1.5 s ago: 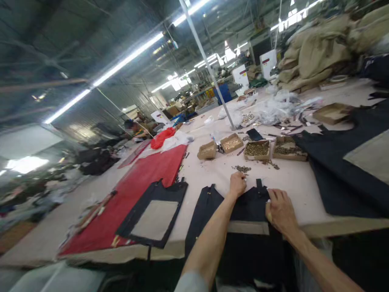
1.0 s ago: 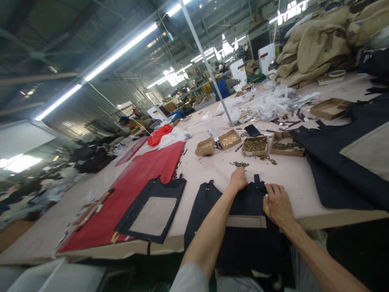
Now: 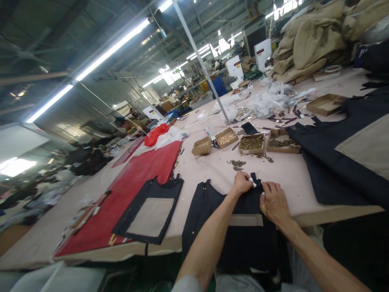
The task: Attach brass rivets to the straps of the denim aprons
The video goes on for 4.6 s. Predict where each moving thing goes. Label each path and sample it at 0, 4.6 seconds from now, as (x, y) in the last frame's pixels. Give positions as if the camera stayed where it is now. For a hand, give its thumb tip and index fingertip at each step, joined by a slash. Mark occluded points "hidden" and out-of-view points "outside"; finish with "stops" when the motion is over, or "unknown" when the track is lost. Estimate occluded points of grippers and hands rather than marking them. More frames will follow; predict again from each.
dark denim apron with beige pocket: (234, 225) (145, 214)
dark denim apron with beige pocket: (349, 152) (290, 238)
left hand: (254, 187)/(252, 183) (278, 264)/(269, 219)

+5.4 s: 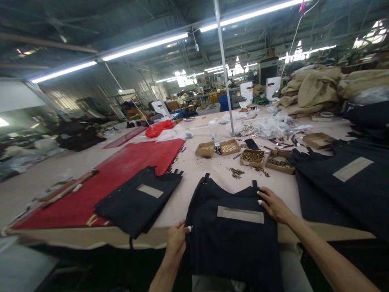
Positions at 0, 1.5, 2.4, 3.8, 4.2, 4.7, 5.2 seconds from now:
dark denim apron with beige pocket: (234, 231) (232, 217) (232, 220) (232, 221) stops
left hand: (191, 229)/(190, 219) (239, 179)/(243, 176) (241, 183)/(242, 175) (251, 190)/(247, 185) (249, 190)/(247, 185) (240, 179)/(240, 177) (237, 183)/(240, 181)

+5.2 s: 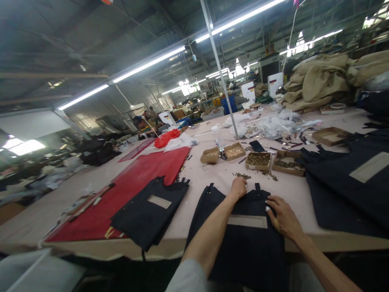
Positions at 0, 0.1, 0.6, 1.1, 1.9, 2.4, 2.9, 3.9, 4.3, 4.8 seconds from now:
dark denim apron with beige pocket: (239, 233) (240, 233) (241, 232) (239, 231) (241, 230) (242, 231) (241, 233) (215, 256) (218, 287) (207, 264)
left hand: (245, 189)/(248, 187) (245, 189)/(248, 187) (246, 191)/(247, 182) (258, 196)/(261, 192) (262, 194)/(257, 190) (263, 198)/(258, 191) (271, 199)/(262, 194) (265, 240)/(252, 220) (223, 253)/(220, 233) (158, 245)/(168, 218)
right hand: (270, 210)/(266, 203) (271, 210)/(266, 203) (271, 209)/(267, 202) (272, 208)/(267, 201) (272, 208)/(267, 200) (272, 208)/(267, 200) (272, 211)/(267, 203) (238, 223)/(244, 207) (241, 221)/(242, 205) (262, 216)/(257, 212)

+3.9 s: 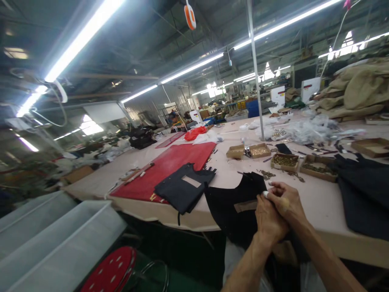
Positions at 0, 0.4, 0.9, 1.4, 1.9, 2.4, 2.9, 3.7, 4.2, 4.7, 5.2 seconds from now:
dark denim apron with beige pocket: (243, 213) (253, 217) (241, 211) (254, 214) (254, 210) (256, 208) (259, 208) (256, 210) (258, 209) (256, 206) (255, 202)
left hand: (288, 209)/(277, 194) (258, 198)/(254, 188) (215, 182)/(217, 172) (224, 184)/(224, 178) (263, 176)/(266, 177) (265, 178)/(268, 177) (267, 178)/(269, 173) (278, 186)/(278, 184) (279, 185)/(276, 180) (280, 188)/(275, 181) (264, 174)/(267, 173)
right hand: (266, 191)/(270, 183) (271, 185)/(271, 178) (287, 193)/(280, 193) (291, 202)/(284, 190) (288, 201)/(282, 191) (288, 200)/(283, 190) stops

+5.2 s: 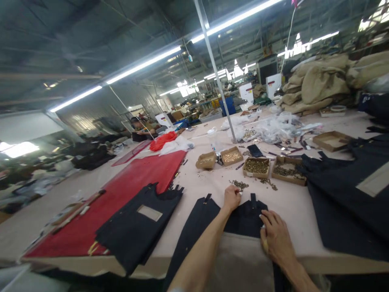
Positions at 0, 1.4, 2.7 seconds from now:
dark denim apron with beige pocket: (228, 245) (227, 254) (232, 246)
left hand: (237, 196)/(240, 194) (252, 210)/(253, 205) unknown

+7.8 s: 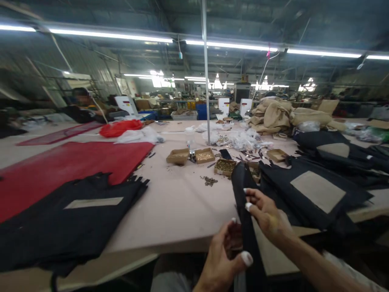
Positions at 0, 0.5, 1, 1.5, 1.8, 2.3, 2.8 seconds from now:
dark denim apron with beige pocket: (255, 227) (216, 251) (196, 247) (188, 249) (193, 241) stops
left hand: (245, 254)/(235, 222) (176, 256)/(175, 244) (149, 248)/(150, 238) (206, 198)/(209, 196) (213, 192)/(216, 192) (215, 194)/(218, 190) (221, 206)/(223, 203)
right hand: (246, 205)/(245, 193) (224, 225)/(220, 212) (233, 219)/(231, 205) (230, 220)/(226, 208) (230, 218)/(226, 207) (232, 217)/(228, 206) (232, 217)/(229, 206)

